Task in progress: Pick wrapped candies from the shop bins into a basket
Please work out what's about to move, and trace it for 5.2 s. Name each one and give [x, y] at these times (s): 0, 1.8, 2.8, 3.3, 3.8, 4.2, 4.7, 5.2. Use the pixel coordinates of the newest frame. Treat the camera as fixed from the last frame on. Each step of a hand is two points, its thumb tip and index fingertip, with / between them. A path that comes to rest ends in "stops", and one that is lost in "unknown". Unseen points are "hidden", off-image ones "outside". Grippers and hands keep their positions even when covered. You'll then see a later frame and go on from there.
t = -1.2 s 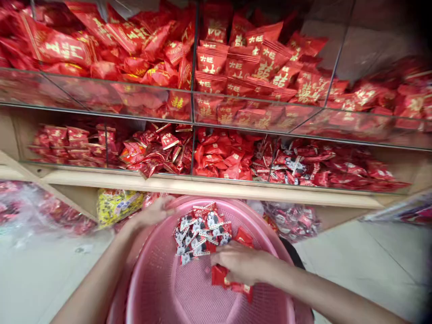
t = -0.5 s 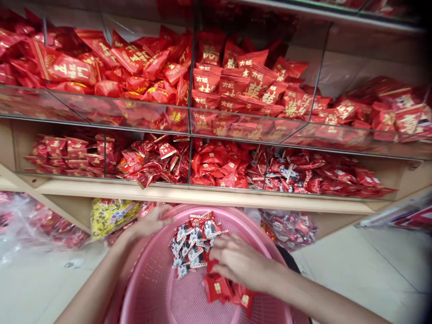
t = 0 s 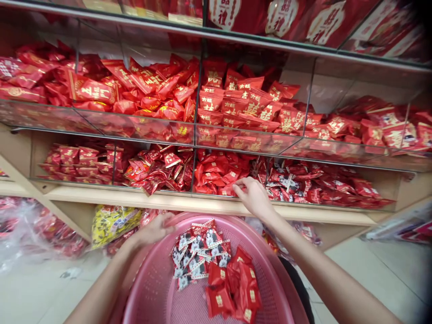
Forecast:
red wrapped candy: hidden [226, 222] [217, 271] [225, 267] stops
red wrapped candy: hidden hidden hidden hidden hidden [231, 174] [239, 220] [244, 247]
right hand: [236, 184]/[235, 186] [246, 241]/[233, 236] [232, 283]/[222, 282] [238, 188]/[240, 193] [233, 172]/[239, 180] [227, 170]/[234, 174] [239, 219]/[243, 218] [244, 245]/[250, 243]

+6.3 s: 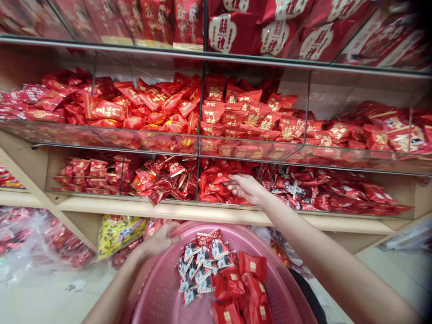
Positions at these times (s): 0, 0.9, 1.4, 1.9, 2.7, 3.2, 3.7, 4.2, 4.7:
red wrapped candy: [228, 184] [250, 258] [237, 280] [227, 276] [225, 279] [225, 279] [225, 279] [225, 279] hidden
red wrapped candy: hidden hidden hidden hidden hidden [218, 207] outside stops
red wrapped candy: hidden hidden hidden hidden hidden [233, 182] [243, 215] [245, 273] [241, 279]
right hand: [229, 177]/[230, 179] [262, 253]/[265, 254] [246, 269]/[247, 274] [234, 271]/[234, 273] [224, 196]/[225, 191] [240, 178]/[240, 182] [255, 214]/[260, 222] [250, 263]/[258, 272] [231, 318]/[232, 320]

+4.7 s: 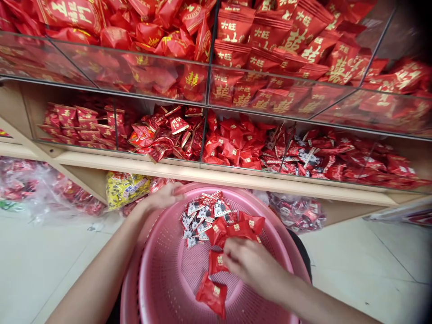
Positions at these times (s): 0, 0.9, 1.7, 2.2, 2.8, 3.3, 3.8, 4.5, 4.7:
red wrapped candy: [212, 294] hidden [262, 233] [258, 235] stops
red wrapped candy: [239, 231] [233, 242] [235, 232] stops
red wrapped candy: hidden hidden hidden hidden hidden [254, 205] [245, 246] [231, 260] [231, 259]
right hand: [228, 259]/[228, 260] [228, 256]/[234, 241] [257, 238]/[260, 229] [258, 223]/[256, 212] [234, 144]/[229, 147] [268, 192]/[272, 202] [257, 240]/[264, 242] [245, 273]/[233, 261] [246, 270]/[236, 259]

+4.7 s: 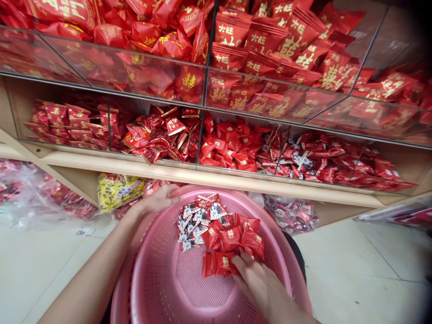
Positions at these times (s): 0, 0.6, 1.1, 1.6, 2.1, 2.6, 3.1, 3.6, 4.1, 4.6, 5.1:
red wrapped candy: hidden hidden hidden hidden [260, 142] [229, 193] [216, 213] [214, 221] [212, 212] [218, 206] [231, 221]
left hand: [186, 200]/[184, 193] [185, 200]/[184, 193] [185, 198]/[184, 193] [184, 198]/[184, 192] [185, 198]/[183, 191] [186, 195]/[185, 191] [183, 193]/[186, 183] [210, 211]/[214, 210] [205, 203]/[199, 207] [205, 201]/[202, 202] [201, 189]/[200, 183]
right hand: [242, 273]/[231, 262] [231, 273]/[219, 264] [216, 248]/[215, 238] [235, 159]/[247, 162] [248, 154]/[254, 156] [224, 205]/[225, 195] [211, 224]/[211, 208] [207, 232]/[209, 223] [224, 210]/[224, 216] [232, 201]/[233, 210] [237, 213]/[242, 214]

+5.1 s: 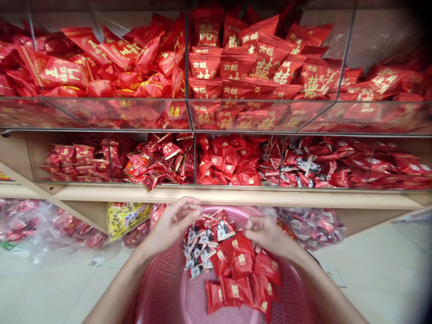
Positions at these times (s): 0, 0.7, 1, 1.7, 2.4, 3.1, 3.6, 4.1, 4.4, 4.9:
red wrapped candy: [238, 246] [240, 265] stops
red wrapped candy: hidden hidden [219, 170] [256, 185] [310, 241] [256, 242] [255, 237] [256, 250] [257, 250] [254, 257]
left hand: [201, 213]/[201, 206] [194, 208]/[195, 205] [180, 205]/[180, 209] [185, 216]/[180, 212] [186, 217]/[180, 213] [185, 217]/[179, 212] [182, 216]/[175, 213] [181, 216]/[175, 214] [181, 216]/[174, 212] [181, 217]/[175, 216]
right hand: [245, 234]/[250, 235] [226, 175]/[226, 177] [214, 173]/[218, 177] [264, 174]/[260, 178] [308, 238]/[292, 214] [270, 248]/[260, 230] [271, 239]/[262, 225] [268, 249]/[258, 241] [268, 250]/[258, 247] [232, 186]/[237, 199]

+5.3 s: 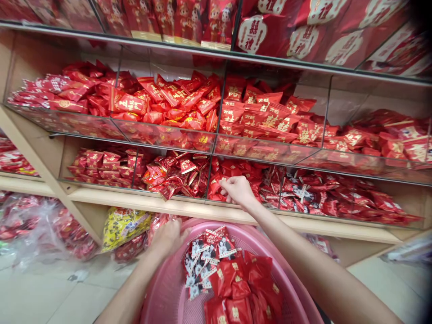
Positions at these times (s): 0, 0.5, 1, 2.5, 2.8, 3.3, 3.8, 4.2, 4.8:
red wrapped candy: [218, 184] [242, 209] [253, 297] [212, 251] [246, 288] [239, 301] [238, 295] stops
left hand: [189, 228]/[181, 227] [192, 228]/[182, 227] [192, 228]/[183, 228] [204, 242]/[201, 244] [207, 240]/[206, 239] [208, 239]/[206, 241] [208, 237]/[206, 240] [207, 236]/[205, 238] [206, 235]/[203, 238]
right hand: [219, 181]/[223, 191] [252, 210]/[258, 222] [252, 290]/[263, 299] [223, 239]/[225, 249] [248, 265]/[253, 276] [248, 283]/[256, 297] [256, 273]/[251, 254] [261, 263]/[257, 253] [262, 270]/[254, 257]

